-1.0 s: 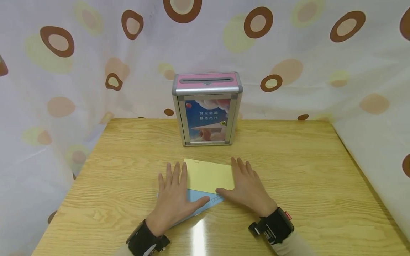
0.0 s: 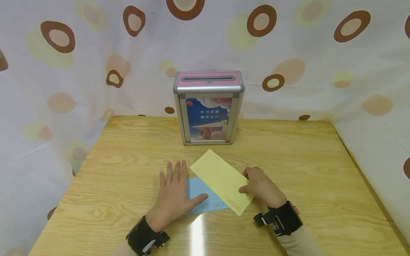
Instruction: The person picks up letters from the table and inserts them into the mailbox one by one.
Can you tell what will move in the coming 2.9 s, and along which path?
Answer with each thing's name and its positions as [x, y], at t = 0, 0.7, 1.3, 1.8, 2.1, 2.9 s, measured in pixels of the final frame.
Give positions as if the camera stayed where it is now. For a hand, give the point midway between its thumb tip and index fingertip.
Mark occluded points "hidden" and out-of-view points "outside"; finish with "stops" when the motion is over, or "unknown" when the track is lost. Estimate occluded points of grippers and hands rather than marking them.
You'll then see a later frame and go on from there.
yellow envelope: [222, 181] [218, 182] [214, 187] [216, 182] [222, 169] [221, 163]
left hand: [201, 175] [197, 167] [195, 163] [204, 168] [217, 180] [213, 177]
right hand: [244, 183] [243, 184] [239, 196] [240, 191] [240, 184] [247, 139]

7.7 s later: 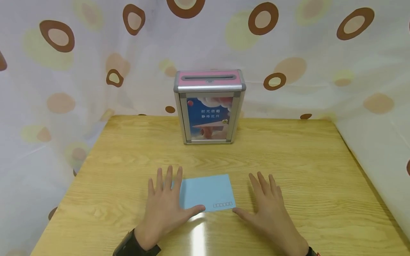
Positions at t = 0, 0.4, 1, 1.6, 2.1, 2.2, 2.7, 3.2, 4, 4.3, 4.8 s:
light blue envelope: [199, 194] [199, 194] [210, 206] [210, 212] [216, 206] [214, 202] [205, 174] [207, 172] [213, 173] [211, 136] [214, 66]
left hand: [197, 184] [199, 200] [208, 211] [210, 211] [195, 185] [192, 178] [188, 158] [199, 165] [206, 184] [201, 149] [197, 72]
right hand: [245, 189] [237, 189] [237, 199] [238, 208] [240, 203] [240, 201] [237, 188] [235, 184] [239, 161] [242, 126] [248, 62]

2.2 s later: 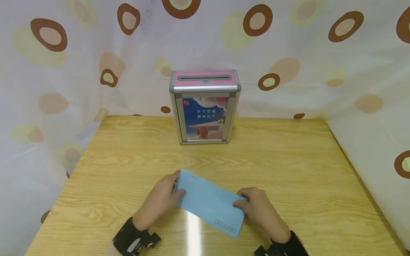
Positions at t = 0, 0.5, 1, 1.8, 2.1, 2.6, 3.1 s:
light blue envelope: [211, 202] [202, 173] [203, 172] [209, 172] [207, 136] [211, 67] [211, 69]
left hand: [188, 178] [184, 158] [196, 165] [202, 184] [197, 149] [193, 72] [200, 70]
right hand: [236, 200] [233, 187] [231, 183] [235, 161] [238, 126] [244, 63] [240, 63]

